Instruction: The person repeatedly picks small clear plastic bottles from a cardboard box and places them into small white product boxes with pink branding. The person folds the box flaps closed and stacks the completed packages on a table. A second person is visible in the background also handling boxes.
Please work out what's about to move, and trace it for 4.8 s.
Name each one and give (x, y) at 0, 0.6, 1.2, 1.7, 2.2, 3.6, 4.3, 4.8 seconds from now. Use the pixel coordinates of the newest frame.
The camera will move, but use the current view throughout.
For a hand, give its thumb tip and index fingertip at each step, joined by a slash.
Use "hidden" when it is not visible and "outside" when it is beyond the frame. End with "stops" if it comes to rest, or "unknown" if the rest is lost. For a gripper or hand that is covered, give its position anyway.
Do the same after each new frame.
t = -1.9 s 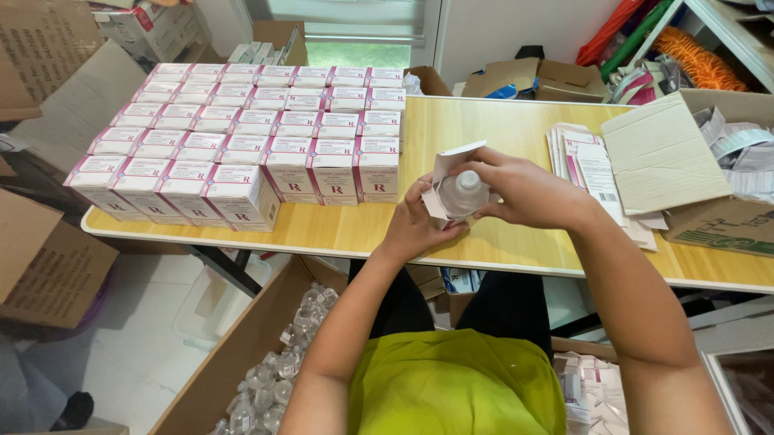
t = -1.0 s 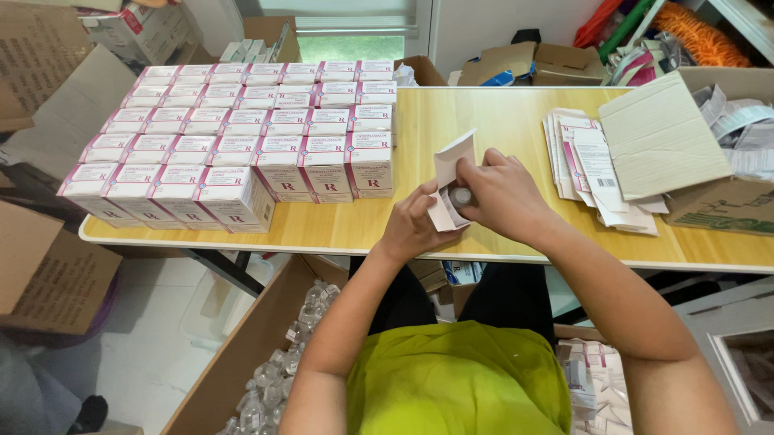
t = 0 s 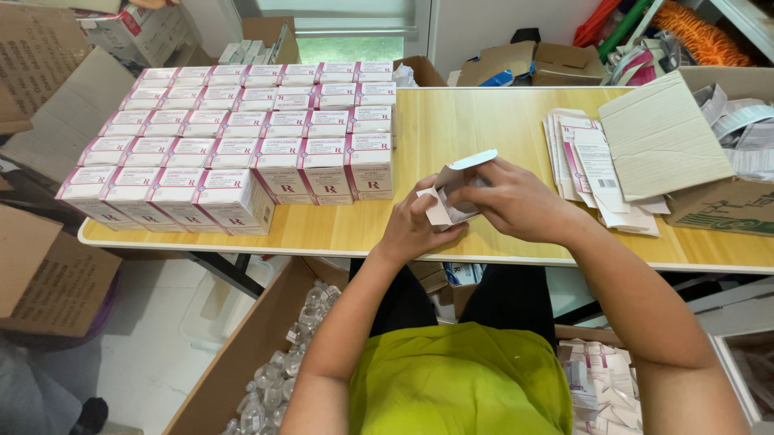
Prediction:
left hand: (467, 226)/(435, 193) (467, 228)/(436, 197) (468, 228)/(439, 200) (467, 231)/(438, 203) (466, 231)/(441, 213) (466, 236)/(431, 195) (462, 238)/(434, 209) (465, 221)/(434, 175)
right hand: (485, 209)/(459, 201) (494, 213)/(458, 215) (477, 208)/(468, 201) (480, 220)/(477, 208) (473, 216)/(470, 207) (477, 204)/(469, 197) (449, 237)/(452, 209) (516, 166)/(512, 155)

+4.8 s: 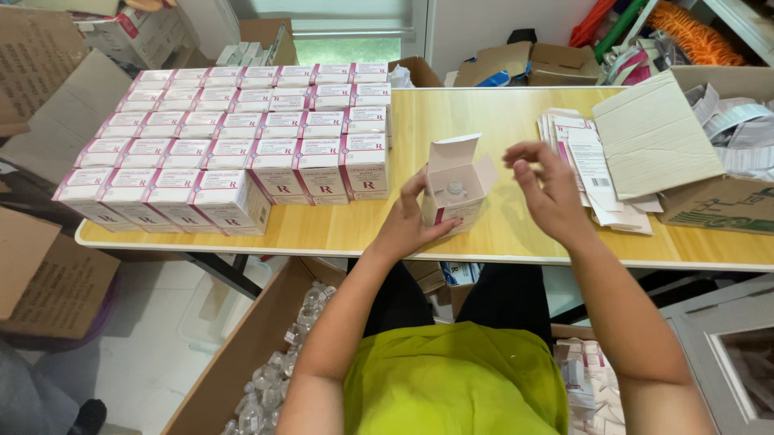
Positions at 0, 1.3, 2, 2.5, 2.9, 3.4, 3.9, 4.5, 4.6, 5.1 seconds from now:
white and pink product box: (455, 196) (451, 199) (339, 204) (267, 193) (290, 211) stops
left hand: (460, 221)/(429, 175) (459, 223)/(434, 185) (349, 229)/(325, 209) (275, 221)/(237, 195) (240, 314)/(224, 316) (269, 434)/(248, 434) (277, 414)/(267, 411) (229, 406)/(199, 419) (242, 431)/(205, 425) (277, 416)/(241, 413)
right hand: (509, 166)/(506, 155) (471, 204)/(467, 198) (355, 225)/(342, 203) (275, 221)/(256, 190) (259, 351)/(234, 362) (283, 401)/(263, 396) (303, 393)/(286, 386) (287, 387)/(279, 360) (285, 388)/(280, 361) (281, 389)/(280, 357)

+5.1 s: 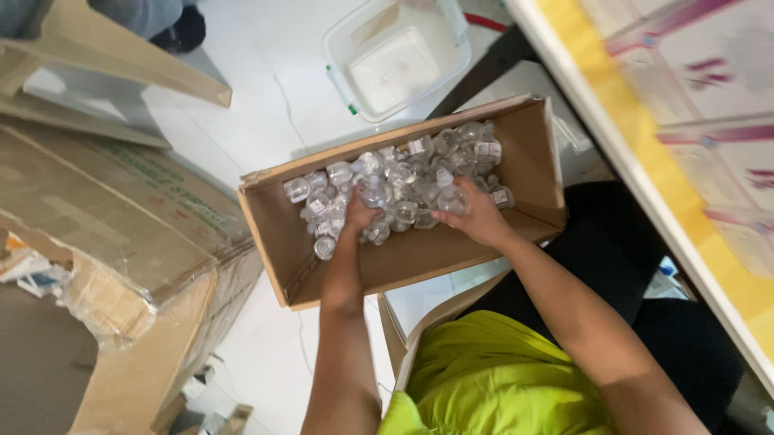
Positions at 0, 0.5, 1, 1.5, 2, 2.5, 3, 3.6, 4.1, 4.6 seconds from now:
clear plastic bottle: (450, 197) outside outside outside outside outside outside outside outside outside
clear plastic bottle: (374, 192) (598, 393) outside outside stops
left hand: (386, 207)/(361, 173) (528, 397)/(603, 348) outside outside outside outside outside outside outside outside
right hand: (434, 217)/(451, 181) outside outside outside outside outside outside outside outside outside

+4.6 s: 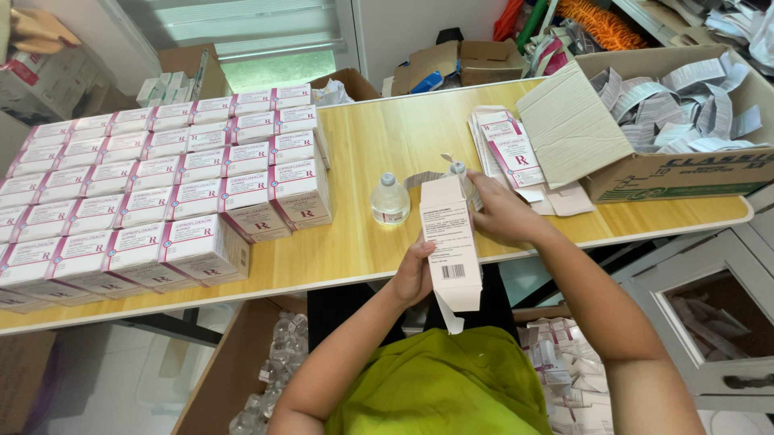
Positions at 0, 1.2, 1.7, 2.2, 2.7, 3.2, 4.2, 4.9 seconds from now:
white and pink product box: (450, 244) (428, 236) (421, 226) (427, 218) (411, 215) (407, 191) (405, 248) (399, 267)
clear plastic bottle: (463, 184) (473, 207) (470, 204) (472, 206) (464, 217) stops
folded paper leaflet: (429, 179) (463, 232) (461, 226) (462, 227) (456, 219) stops
left hand: (432, 243)/(457, 219) (406, 232)/(443, 226) (401, 223)/(432, 215) (411, 202)/(422, 187) (391, 202)/(389, 179) (426, 228)/(354, 190) (411, 270)/(379, 204) (379, 237)/(363, 216)
right hand: (462, 213)/(469, 171) (469, 232)/(483, 187) (465, 230)/(486, 187) (462, 246)/(491, 181) (452, 253)/(447, 228) (410, 244)/(451, 151) (440, 247)/(415, 224) (457, 249)/(495, 157)

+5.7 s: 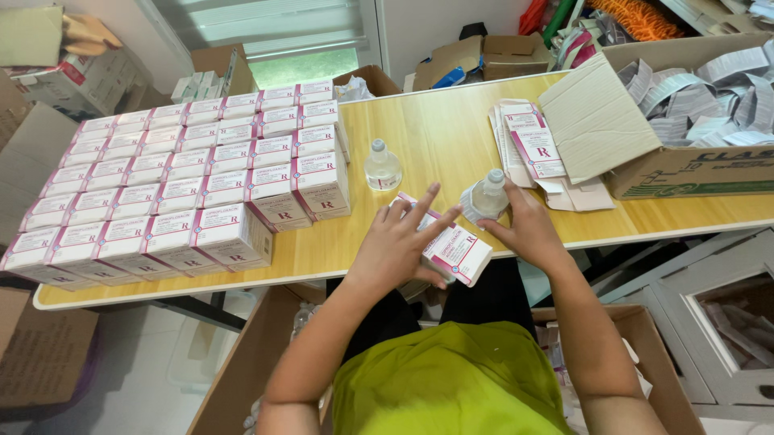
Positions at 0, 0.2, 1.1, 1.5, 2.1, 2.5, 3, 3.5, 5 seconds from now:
white and pink product box: (445, 242) (457, 244) (433, 220) (432, 219) (443, 224) (437, 230) (437, 222) (439, 225) (439, 242)
clear plastic bottle: (486, 198) (485, 199) (437, 234) (460, 222) (437, 207) (422, 235) (415, 224) (419, 227) (436, 231)
folded paper leaflet: (473, 210) (473, 211) (419, 233) (444, 235) (418, 203) (419, 212) hidden hidden hidden
left hand: (441, 285)/(450, 210) (443, 282)/(458, 210) (451, 240)/(414, 187) (451, 247)/(414, 186) (451, 256)/(425, 194) (441, 252)/(418, 197) (437, 247)/(415, 191) (440, 245)/(413, 196) (450, 256)/(428, 211)
right hand: (480, 225)/(499, 179) (480, 225)/(499, 178) (488, 251)/(454, 203) (497, 252)/(483, 184) (477, 231)/(469, 182) (476, 261)/(428, 222) (461, 245)/(425, 208) (450, 258)/(429, 214) (466, 263)/(439, 256)

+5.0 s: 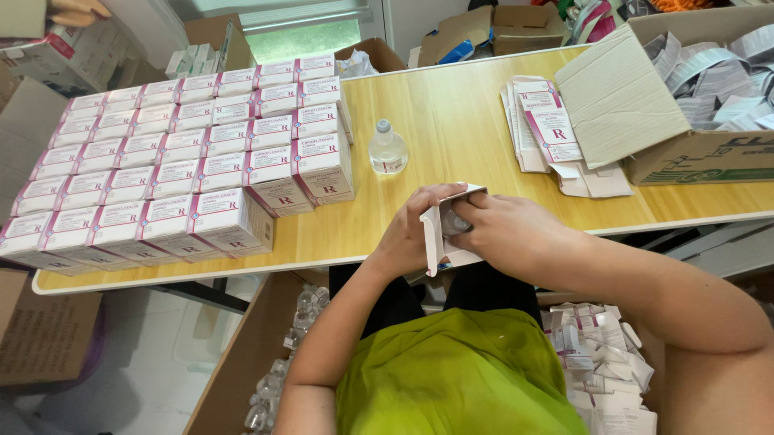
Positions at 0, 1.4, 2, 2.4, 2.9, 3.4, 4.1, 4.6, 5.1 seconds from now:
white and pink product box: (451, 227) (461, 227) (450, 205) (459, 229) (463, 191) (466, 189) (461, 191) (429, 198) (285, 212)
clear plastic bottle: (456, 220) (462, 225) (456, 211) (461, 200) (469, 185) hidden hidden hidden hidden
left hand: (462, 242)/(441, 195) (471, 247)/(448, 203) (466, 248)/(438, 174) (471, 251)/(449, 200) (446, 194)/(433, 160) (456, 210)/(451, 173) (456, 211)/(446, 185) (404, 232)/(363, 201) (292, 244)/(246, 223)
right hand: (479, 249)/(450, 241) (522, 273)/(465, 247) (517, 213)/(474, 207) (481, 249)/(452, 225) (502, 194)/(493, 172) (497, 170)/(499, 147) (483, 201)/(477, 193) (436, 221)/(438, 183) (303, 233)/(283, 198)

